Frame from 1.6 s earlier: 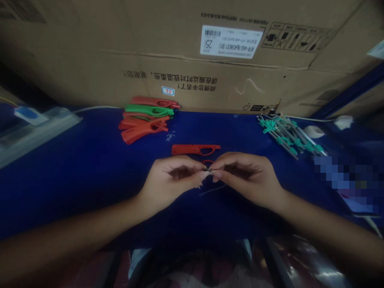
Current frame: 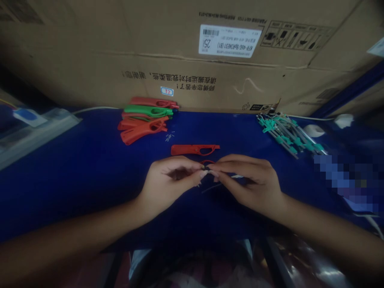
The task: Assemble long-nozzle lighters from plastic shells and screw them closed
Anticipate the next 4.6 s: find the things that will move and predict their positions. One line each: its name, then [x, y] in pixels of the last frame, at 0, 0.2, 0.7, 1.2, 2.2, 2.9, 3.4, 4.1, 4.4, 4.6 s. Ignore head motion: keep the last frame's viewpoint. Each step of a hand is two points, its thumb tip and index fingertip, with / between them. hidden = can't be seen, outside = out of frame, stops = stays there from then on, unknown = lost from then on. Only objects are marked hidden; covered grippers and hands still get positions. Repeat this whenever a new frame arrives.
left hand: [206, 176]/[203, 170] [204, 175]/[203, 169] [205, 176]/[205, 172] [205, 176]/[207, 172] [203, 168]/[206, 170] [205, 171]/[205, 169] [206, 171]/[207, 174] [205, 169]/[210, 174] [203, 163]/[207, 160] [205, 167]/[208, 158]
right hand: [217, 173]/[207, 169] [215, 175]/[207, 169] [212, 172]/[207, 176] [212, 173]/[207, 174] [215, 173]/[205, 172] [214, 176]/[203, 175] [212, 174]/[206, 174] [214, 172]/[209, 173] [214, 171]/[211, 177] [215, 170]/[214, 178]

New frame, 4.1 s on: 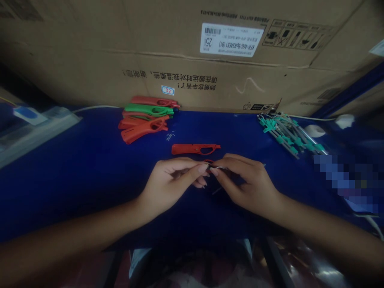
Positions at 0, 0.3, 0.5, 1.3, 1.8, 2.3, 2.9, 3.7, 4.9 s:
metal nozzle tube with teal collar and wires: hidden hidden hidden hidden hidden [249, 168] hidden hidden [238, 173]
left hand: [206, 168]/[210, 174] [204, 163]/[208, 160] [205, 166]/[208, 157] [205, 167]/[210, 161] [206, 167]/[210, 161] [205, 164]/[207, 159] stops

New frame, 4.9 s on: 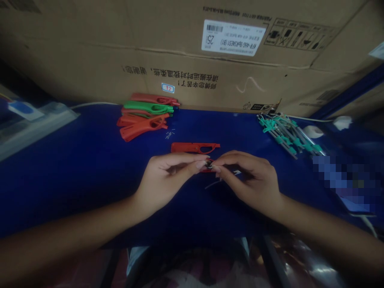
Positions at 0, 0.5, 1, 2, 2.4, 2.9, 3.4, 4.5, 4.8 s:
left hand: [204, 164]/[207, 156] [200, 167]/[210, 161] [199, 169]/[211, 165] [203, 168]/[211, 163] [202, 164]/[207, 160] [205, 164]/[208, 159] [203, 164]/[208, 160] [202, 167]/[209, 163] [202, 166]/[209, 163]

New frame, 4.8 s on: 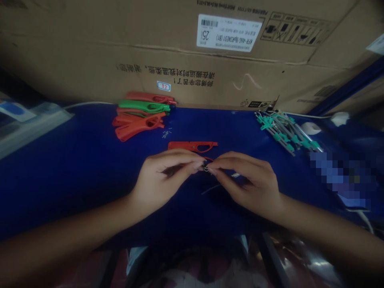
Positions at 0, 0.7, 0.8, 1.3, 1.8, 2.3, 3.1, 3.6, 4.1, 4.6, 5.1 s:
small black piezo igniter: [205, 164] [205, 166] [205, 166] [206, 165] [208, 164] [207, 165] [208, 163] [204, 164] [201, 161] [195, 157] [191, 155]
left hand: [198, 166]/[205, 162] [201, 167]/[209, 164] [202, 167]/[209, 164] [203, 165]/[206, 159] [206, 187]/[214, 161] [206, 183]/[212, 161] [208, 187]/[212, 156] [203, 164]/[206, 159] [201, 159]/[202, 159] [196, 162]/[198, 154] [188, 156]/[198, 153]
right hand: [215, 172]/[209, 169] [214, 174]/[209, 173] [213, 175]/[208, 172] [216, 172]/[208, 170] [217, 170]/[210, 170] [215, 172]/[209, 171] [216, 170]/[210, 167] [212, 172]/[207, 168] [216, 167]/[209, 165] [215, 168]/[207, 161] [215, 187]/[217, 179]

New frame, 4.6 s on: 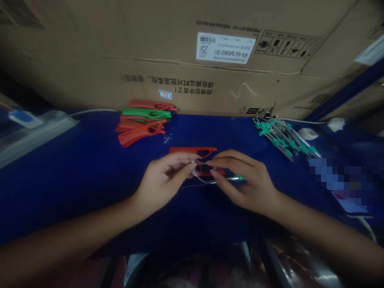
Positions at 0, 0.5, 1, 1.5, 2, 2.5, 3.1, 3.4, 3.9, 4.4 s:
metal nozzle tube with teal collar and wires: [234, 178] [232, 182] [235, 169] [240, 167] [243, 169] [243, 172] [241, 172] [237, 174] [235, 172] [239, 174]
left hand: [196, 166]/[199, 159] [189, 161]/[198, 158] [192, 156]/[191, 149] [194, 161]/[193, 154] [192, 166]/[197, 163] [193, 168]/[199, 164] [193, 167]/[197, 163] [193, 167]/[198, 165] [192, 168]/[197, 165] [192, 169]/[197, 168]
right hand: [215, 173]/[207, 166] [216, 192]/[218, 184] [222, 169]/[223, 169] [227, 171]/[223, 170] [232, 173]/[227, 174] [232, 173]/[228, 177] [225, 175]/[223, 173] [219, 173]/[218, 178] [218, 176]/[215, 175] [207, 180]/[205, 174]

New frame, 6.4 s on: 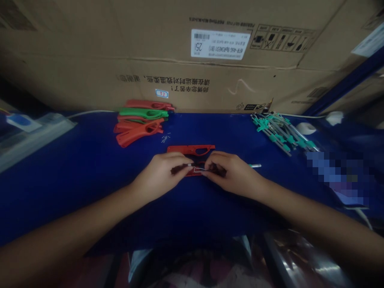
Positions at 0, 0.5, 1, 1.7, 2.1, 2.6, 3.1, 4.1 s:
left hand: [191, 167]/[195, 165] [190, 167]/[195, 165] [190, 169]/[196, 167] [194, 169]/[199, 168] [194, 170]/[198, 166] [191, 175]/[199, 169] [192, 174]/[198, 169] [194, 174]/[198, 172]
right hand: [206, 173]/[207, 173] [208, 166]/[206, 171] [208, 175]/[206, 176] [205, 167]/[201, 165] [205, 167]/[201, 166] stops

